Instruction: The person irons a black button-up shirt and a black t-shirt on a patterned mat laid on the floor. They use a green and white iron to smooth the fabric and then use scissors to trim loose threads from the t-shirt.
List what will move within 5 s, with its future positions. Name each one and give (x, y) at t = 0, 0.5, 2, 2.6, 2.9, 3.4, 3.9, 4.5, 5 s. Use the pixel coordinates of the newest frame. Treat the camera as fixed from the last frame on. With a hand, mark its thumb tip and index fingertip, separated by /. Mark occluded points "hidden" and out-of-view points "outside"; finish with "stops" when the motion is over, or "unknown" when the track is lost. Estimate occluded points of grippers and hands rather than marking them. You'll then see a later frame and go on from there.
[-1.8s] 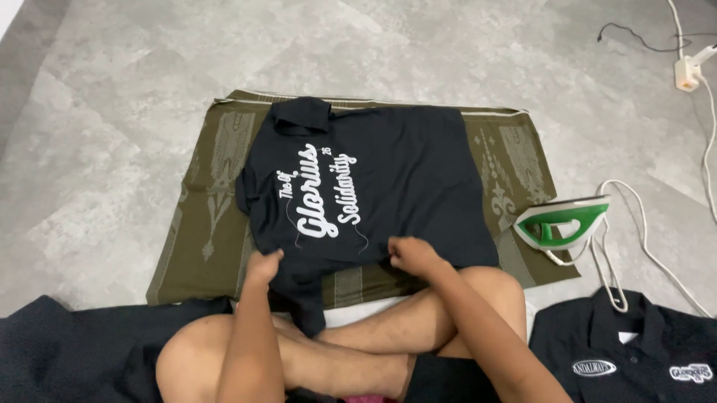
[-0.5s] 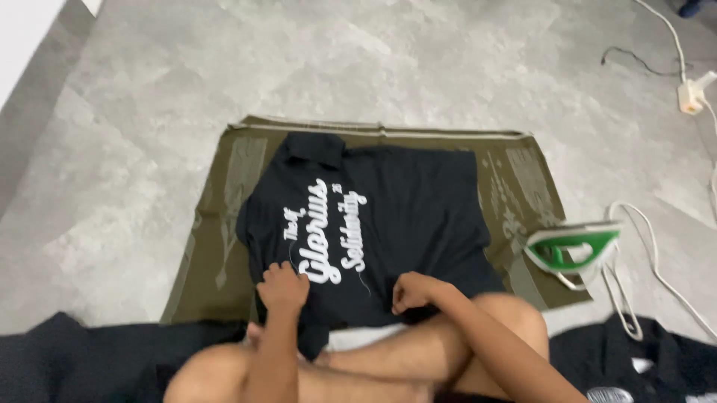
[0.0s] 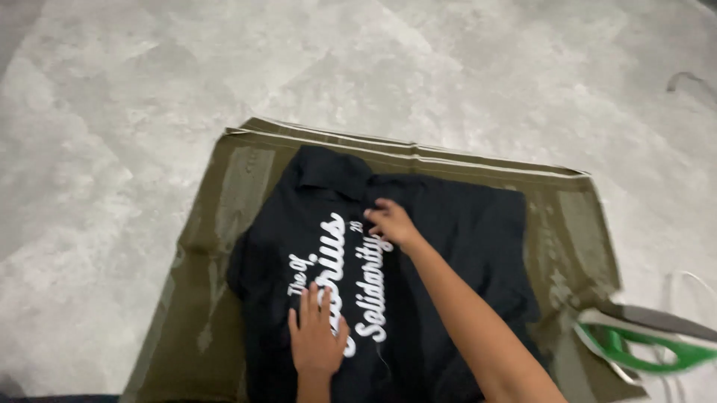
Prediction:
black shirt with white lettering: (387, 285) (389, 284) (389, 303) stops
green and white iron: (650, 341) (650, 341) (650, 341) (657, 348) (610, 327) (447, 359) (485, 311) (467, 274) (490, 231)
left hand: (340, 323)/(325, 291) (341, 324)/(326, 291) (342, 325)/(327, 296) (517, 370)/(513, 335) (496, 364)/(491, 348) (333, 344)/(312, 318) (337, 345)/(321, 314) (332, 350)/(317, 318) (332, 357)/(316, 324)
right hand: (369, 217)/(378, 206) (369, 136)/(362, 135) (631, 373)/(671, 382) (671, 357)/(681, 357) (621, 339)/(627, 314) (425, 371)/(425, 352) (459, 303)/(468, 287) (448, 266)/(456, 251) (469, 221)/(480, 211)

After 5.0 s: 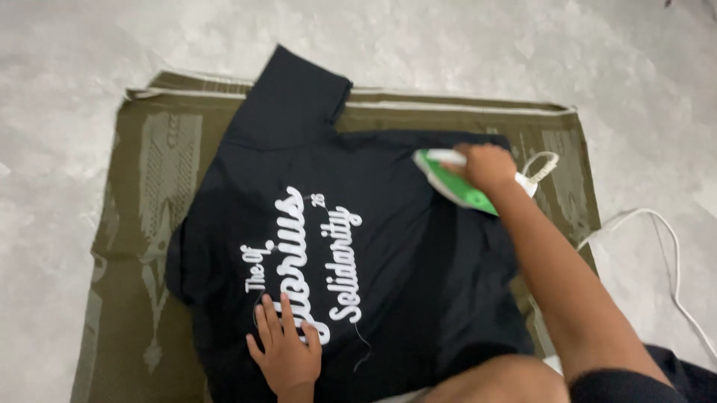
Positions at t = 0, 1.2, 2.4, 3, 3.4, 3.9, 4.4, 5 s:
green and white iron: (468, 181) (530, 199) (500, 229) (296, 185) (352, 190) (531, 198) (468, 243) (489, 228)
right hand: (446, 172)/(458, 158) (509, 177)/(527, 172) (478, 226)/(489, 208) (263, 181)/(280, 170) (329, 180)/(341, 168) (510, 181)/(530, 174) (445, 231)/(458, 217) (468, 229)/(474, 210)

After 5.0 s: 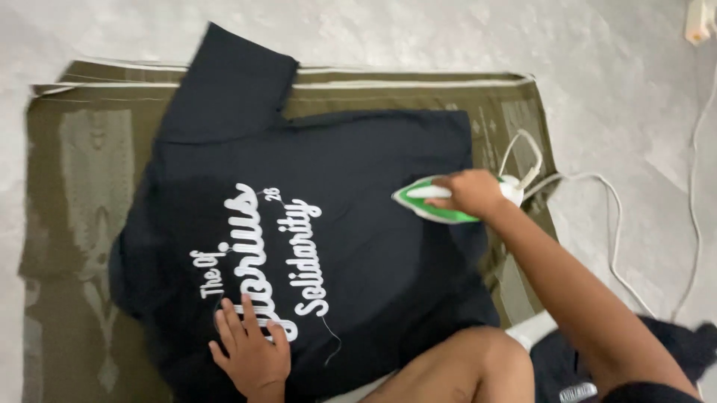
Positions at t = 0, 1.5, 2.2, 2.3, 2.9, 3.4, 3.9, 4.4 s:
black shirt with white lettering: (323, 255) (323, 255) (323, 255) (323, 255) (323, 255) (323, 255) (318, 252) (310, 188)
green and white iron: (450, 198) (204, 180) (465, 171) (482, 183) (567, 279) (563, 290) stops
left hand: (272, 327)/(244, 296) (267, 319)/(237, 291) (272, 323)/(244, 295) (270, 326)/(242, 295) (250, 325)/(228, 297) (177, 254)/(166, 241) (136, 115)/(123, 120) outside
right hand: (429, 200)/(436, 180) (172, 198)/(184, 175) (444, 147)/(463, 144) (465, 160)/(486, 160) (585, 283)/(585, 286) (597, 306)/(612, 298) (462, 117)/(472, 119) (523, 17)/(524, 14)

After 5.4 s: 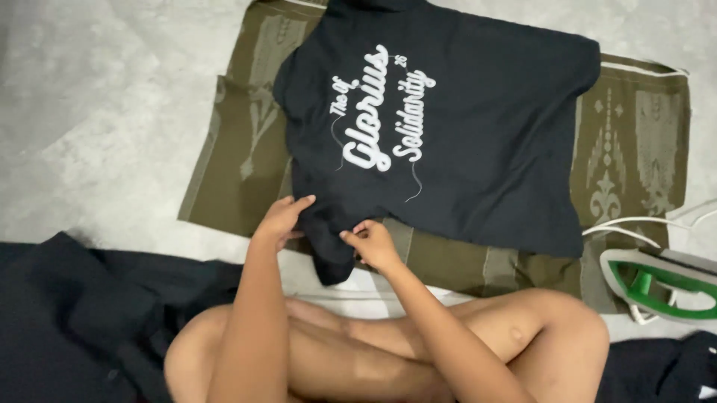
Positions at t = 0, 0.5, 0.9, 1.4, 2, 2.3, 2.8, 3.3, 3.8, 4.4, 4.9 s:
green and white iron: (663, 285) (663, 285) (663, 285) (663, 285) (663, 285) (663, 285) (663, 285) (663, 285) (680, 252) (440, 205) (530, 214)
olive patterned mat: (443, 157) (443, 157) (443, 157) (443, 157) (439, 157) (437, 160) (445, 150) (421, 152) stops
left hand: (314, 191)/(302, 199) (318, 201)/(298, 200) (308, 204)/(298, 201) (322, 210)/(312, 196) (299, 228)/(293, 229) (302, 243)/(297, 244) (311, 250)/(308, 260) (308, 242)/(300, 239) (376, 267)/(371, 253) (376, 275)/(371, 257) (384, 274)/(375, 261)
right hand: (344, 235)/(354, 235) (341, 256)/(352, 248) (351, 259)/(351, 268) (363, 259)/(353, 272) (410, 257)/(427, 257) (392, 264)/(403, 262) (386, 263)/(393, 272) (687, 325)/outside (678, 263)/(697, 271) (438, 204)/(434, 185) (530, 219)/(526, 199)

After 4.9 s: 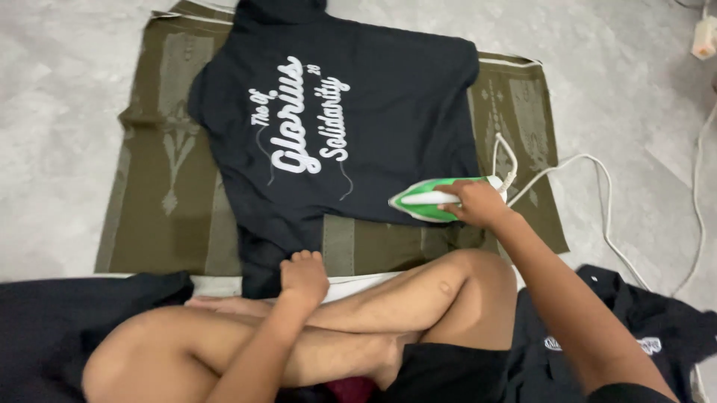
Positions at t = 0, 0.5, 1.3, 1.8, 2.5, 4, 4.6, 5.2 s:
black shirt with white lettering: (347, 121) (347, 121) (347, 121) (347, 114) (329, 129) (321, 126) (329, 124) (343, 123)
green and white iron: (444, 200) (296, 205) (256, 207) (277, 218) (295, 244) (272, 235) (285, 247) (322, 213)
left hand: (321, 275)/(312, 264) (308, 292)/(314, 267) (322, 304)/(323, 268) (295, 279)/(294, 279) (247, 287)/(235, 301) (250, 279)/(249, 298) (259, 299)/(247, 307) (273, 271)/(260, 277)
right hand: (445, 205)/(440, 188) (301, 204)/(293, 184) (248, 210)/(244, 189) (273, 223)/(266, 204) (287, 244)/(284, 223) (276, 238)/(273, 219) (293, 261)/(285, 243) (326, 216)/(332, 194)

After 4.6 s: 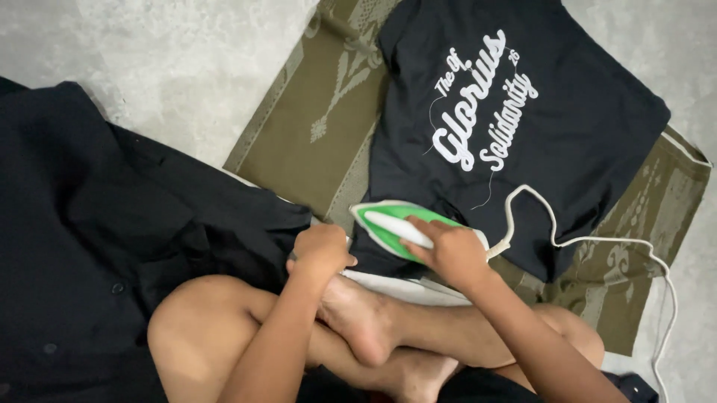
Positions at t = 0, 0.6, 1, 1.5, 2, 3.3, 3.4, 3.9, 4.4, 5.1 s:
black shirt with white lettering: (521, 132) (533, 140) (536, 137) (538, 146) (537, 139) (533, 135) stops
green and white iron: (412, 232) (471, 225) (500, 226) (486, 199) (481, 216) (429, 218) (420, 218) (423, 217) (420, 220) (433, 218)
left hand: (347, 254)/(331, 252) (378, 239)/(360, 235) (364, 215)/(354, 221) (400, 209)/(381, 190) (385, 189)/(376, 193) (346, 194)/(334, 199) (345, 174)/(338, 185) (357, 152)/(355, 159) (357, 156)/(360, 160) (357, 157)/(364, 162)
right hand: (408, 246)/(408, 224) (474, 230)/(491, 212) (503, 233)/(523, 222) (493, 205)/(511, 187) (494, 233)/(515, 220) (409, 225)/(421, 212) (407, 223)/(413, 208) (405, 219)/(415, 204) (408, 221)/(417, 207) (419, 224)/(428, 209)

